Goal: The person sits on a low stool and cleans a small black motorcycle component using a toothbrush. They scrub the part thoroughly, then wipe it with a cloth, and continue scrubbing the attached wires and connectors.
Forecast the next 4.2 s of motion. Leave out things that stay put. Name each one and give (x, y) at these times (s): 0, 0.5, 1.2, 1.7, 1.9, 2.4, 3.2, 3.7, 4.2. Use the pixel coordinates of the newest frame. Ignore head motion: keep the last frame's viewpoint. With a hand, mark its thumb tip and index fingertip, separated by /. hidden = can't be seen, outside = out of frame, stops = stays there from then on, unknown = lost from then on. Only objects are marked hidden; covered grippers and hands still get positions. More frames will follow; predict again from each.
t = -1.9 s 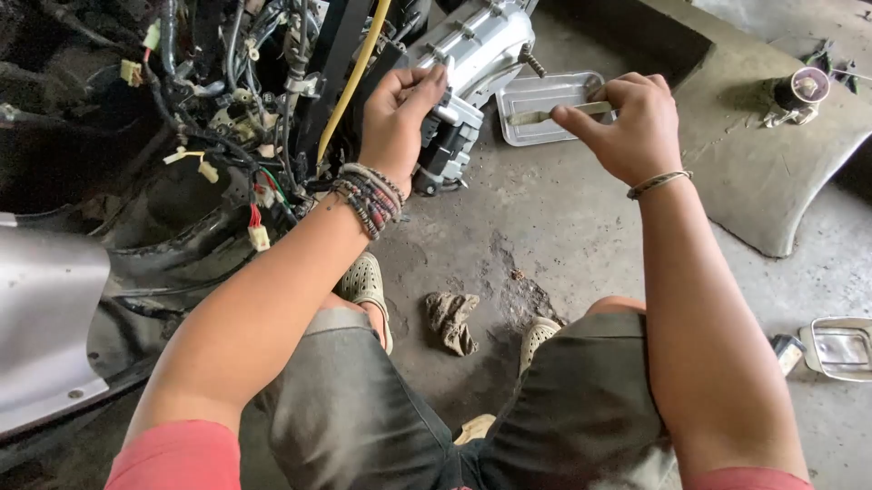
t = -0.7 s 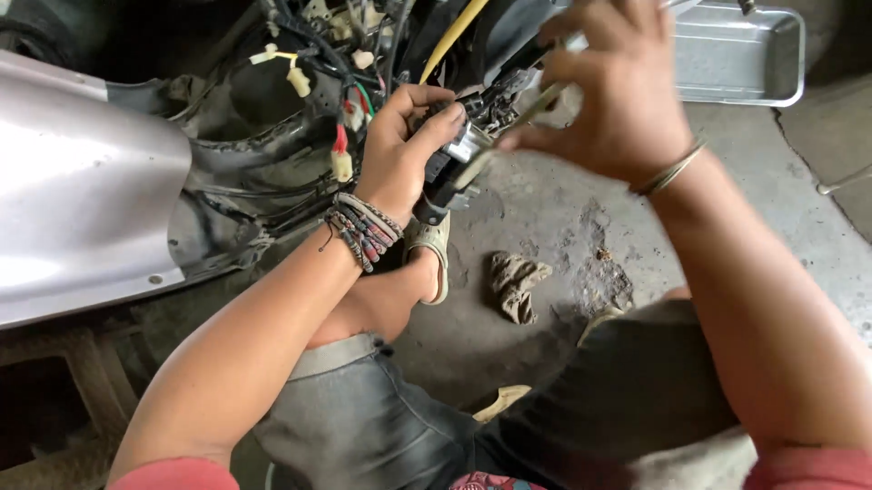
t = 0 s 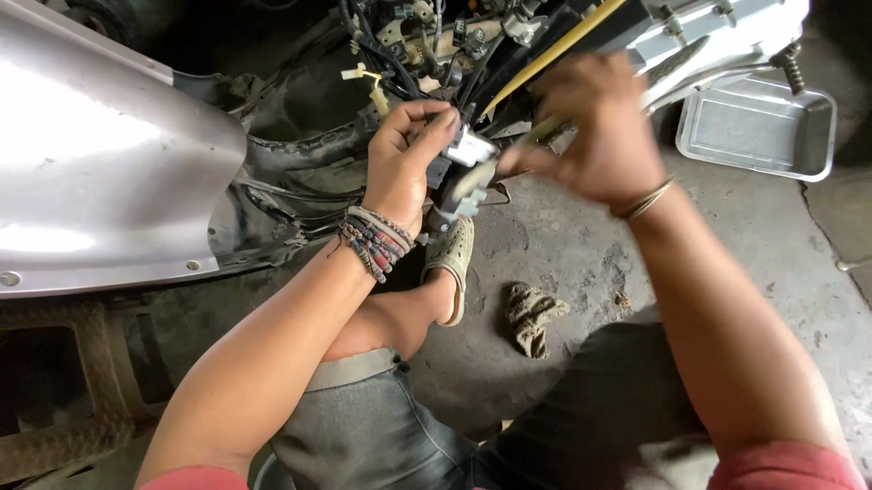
black and silver ignition switch with cable: (461, 169) (516, 170) (649, 188) (690, 190) (685, 160) (662, 131) (675, 141) (771, 219) (736, 207)
cream toothbrush: (515, 148) (633, 124) (722, 206) (793, 182) (688, 193) (706, 153) (729, 171) outside (851, 224)
left hand: (452, 121)/(448, 109) (515, 103)/(509, 101) (653, 114)/(625, 110) (705, 103)/(668, 118) (688, 85)/(659, 105) (678, 68)/(647, 69) (685, 67)/(665, 84) (797, 148)/(765, 163) (753, 141)/(726, 155)
right hand: (499, 161)/(537, 136) (628, 129)/(687, 98) (717, 216)/(745, 206) (791, 184)/(841, 196) (679, 198)/(712, 191) (690, 158)/(731, 146) (718, 175)/(763, 166) (865, 250)/outside (854, 226)/outside

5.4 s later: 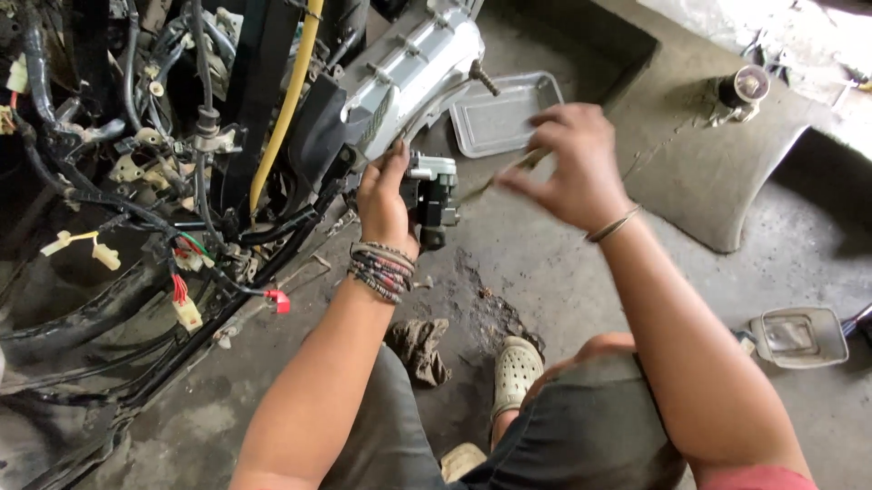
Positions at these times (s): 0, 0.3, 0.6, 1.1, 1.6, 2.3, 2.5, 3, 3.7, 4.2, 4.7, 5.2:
black and silver ignition switch with cable: (431, 192) (426, 192) (409, 175) (402, 172) (429, 180) (419, 193) (410, 189) (348, 210) (209, 381) (160, 418) (121, 445) outside
cream toothbrush: (505, 174) (512, 157) (474, 184) (504, 160) (512, 156) (515, 158) (481, 167) (446, 151) (304, 241) (274, 264) (224, 324) (183, 406)
left hand: (407, 142)/(405, 147) (392, 137)/(398, 142) (360, 135)/(368, 147) (342, 137)/(351, 145) (385, 131)/(395, 147) (378, 134)/(383, 140) (376, 140)/(384, 152) (308, 162)/(306, 163) (169, 370)/(194, 324) (128, 411)/(156, 356) (72, 433)/(100, 384) outside
right hand: (496, 180)/(530, 159) (502, 164)/(541, 148) (468, 188)/(501, 174) (501, 165)/(536, 152) (507, 161)/(530, 157) (508, 161)/(551, 158) (472, 169)/(495, 163) (441, 152)/(477, 154) (302, 249)/(346, 211) (266, 260)/(297, 268) (213, 323)/(236, 334) (173, 409)/(235, 384)

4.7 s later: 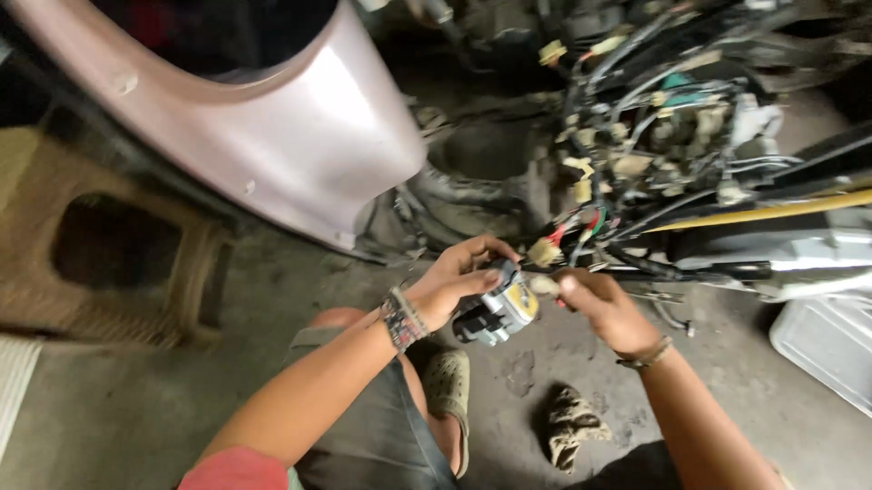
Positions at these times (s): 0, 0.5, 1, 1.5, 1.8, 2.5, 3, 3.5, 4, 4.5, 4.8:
black and silver ignition switch with cable: (499, 304) (402, 333) (377, 351) (355, 362) (366, 359) (511, 363) (632, 387) (636, 372) (608, 368) (624, 354) (630, 363)
cream toothbrush: (559, 287) (460, 296) (438, 314) (412, 327) (416, 332) (558, 353) (642, 404) (685, 392) (660, 379) (688, 379) (825, 377)
left hand: (503, 275)/(516, 259) (399, 300)/(397, 282) (367, 322)/(372, 306) (346, 336)/(359, 317) (352, 330)/(371, 317) (515, 326)/(521, 321) (623, 326)/(635, 338) (636, 353)/(639, 344) (617, 331)/(601, 331) (611, 310)/(630, 338) (611, 329)/(656, 339)
right hand: (561, 282)/(551, 298) (461, 293)/(491, 316) (437, 310)/(456, 328) (402, 328)/(427, 327) (408, 330)/(429, 332) (567, 349)/(558, 372) (652, 409)/(635, 428) (651, 392)/(640, 402) (629, 388)/(616, 393) (689, 379)/(730, 392) (823, 372)/outside

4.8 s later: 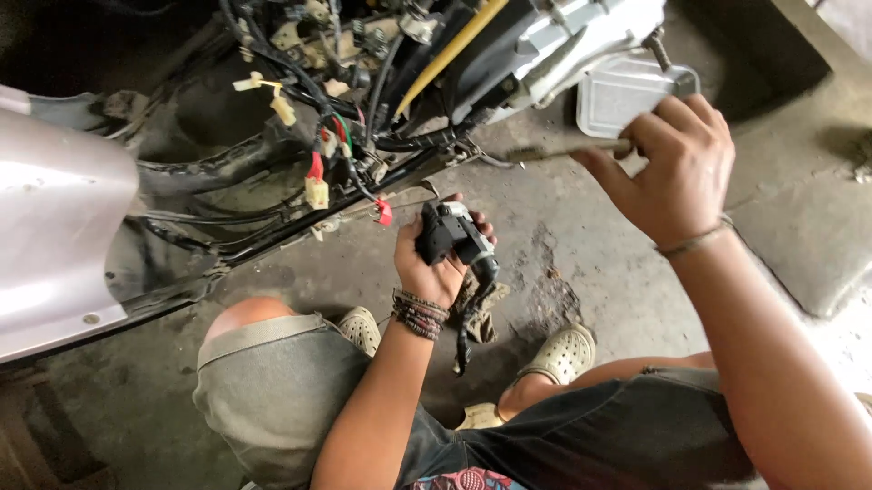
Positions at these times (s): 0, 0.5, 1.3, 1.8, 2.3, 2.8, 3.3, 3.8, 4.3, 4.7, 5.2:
black and silver ignition switch with cable: (451, 235) (453, 243) (449, 236) (462, 243) (453, 237) (456, 238) (470, 249) (469, 255) (452, 247) (430, 242) (440, 238)
cream toothbrush: (572, 152) (503, 221) (510, 229) (573, 171) (563, 180) (543, 185) (515, 229) (510, 240) (512, 235) (493, 248) (521, 229)
left hand: (418, 218)/(459, 200) (425, 225)/(468, 201) (412, 210)/(458, 184) (430, 216)/(474, 205) (417, 211)/(466, 200) (425, 212)/(476, 201) (442, 220)/(491, 214) (441, 225)/(489, 226) (416, 218)/(476, 197) (390, 214)/(454, 188) (403, 219)/(461, 195)
right hand: (568, 149)/(629, 156) (510, 215)/(535, 238) (517, 228)/(553, 240) (577, 174)/(618, 170) (570, 182)/(606, 184) (548, 188)/(583, 193) (522, 223)/(550, 223) (515, 233)/(554, 231) (522, 232)/(556, 255) (505, 248)/(526, 278) (534, 223)/(561, 247)

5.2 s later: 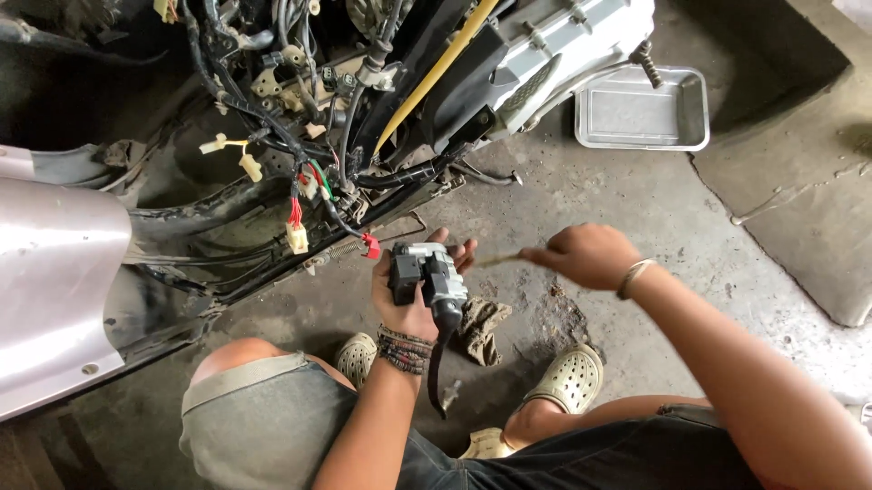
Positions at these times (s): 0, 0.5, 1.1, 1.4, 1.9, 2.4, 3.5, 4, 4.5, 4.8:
black and silver ignition switch with cable: (425, 275) (440, 268) (477, 265) (471, 260) (474, 269) (456, 263) (437, 263) (448, 262) (448, 270) (441, 269)
cream toothbrush: (512, 259) (544, 228) (511, 288) (525, 263) (559, 230) (511, 290) (470, 278) (477, 250) (460, 293) (498, 290)
left hand: (386, 257)/(445, 229) (403, 248)/(442, 237) (456, 247)/(463, 249) (445, 239)/(449, 242) (451, 249)/(459, 252) (416, 241)/(432, 243) (388, 242)/(401, 249) (404, 245)/(414, 246) (432, 261)/(431, 266) (409, 254)/(414, 245)
right hand: (525, 253)/(556, 276) (551, 227)/(592, 253) (505, 298)/(535, 284) (535, 261)/(568, 257) (576, 226)/(622, 251) (564, 307)/(522, 291) (496, 289)/(474, 287) (511, 274)/(482, 259) (478, 309)/(462, 290) (522, 300)/(502, 290)

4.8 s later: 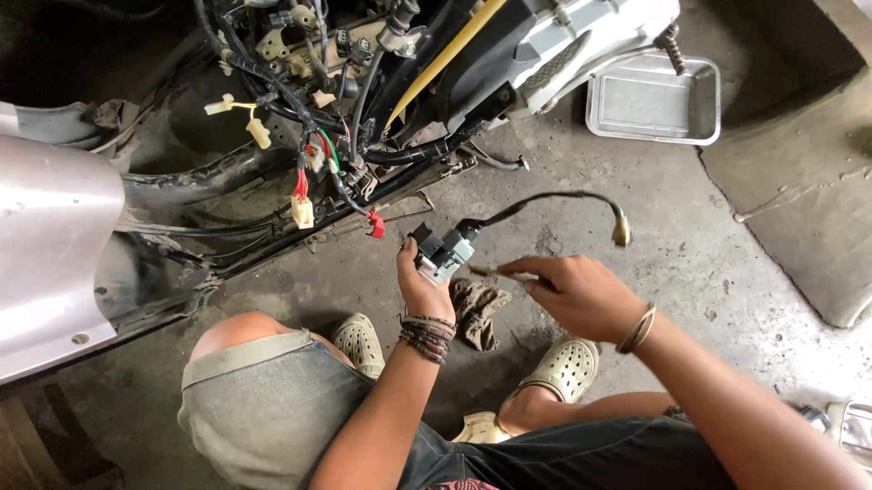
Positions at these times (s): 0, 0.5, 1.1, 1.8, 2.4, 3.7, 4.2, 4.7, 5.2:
black and silver ignition switch with cable: (443, 250) (449, 251) (448, 252) (441, 246) (447, 244) (451, 245) (451, 247) (458, 253) (465, 251)
cream toothbrush: (503, 274) (493, 229) (491, 245) (500, 244) (534, 248) (535, 219) (529, 218) (515, 231) (509, 257)
left hand: (411, 234)/(415, 226) (406, 231)/(415, 231) (406, 239)/(416, 237) (402, 229)/(415, 225) (404, 228)/(421, 222) (406, 225)/(441, 232) (414, 230)/(454, 241) (422, 232)/(459, 245) (430, 237)/(457, 251)
right hand: (527, 284)/(507, 274) (530, 245)/(503, 227) (512, 251)/(506, 256) (513, 250)/(530, 282) (538, 250)/(575, 280) (542, 222)/(572, 229) (539, 221)/(564, 235) (530, 236)/(555, 243) (514, 259)/(538, 252)

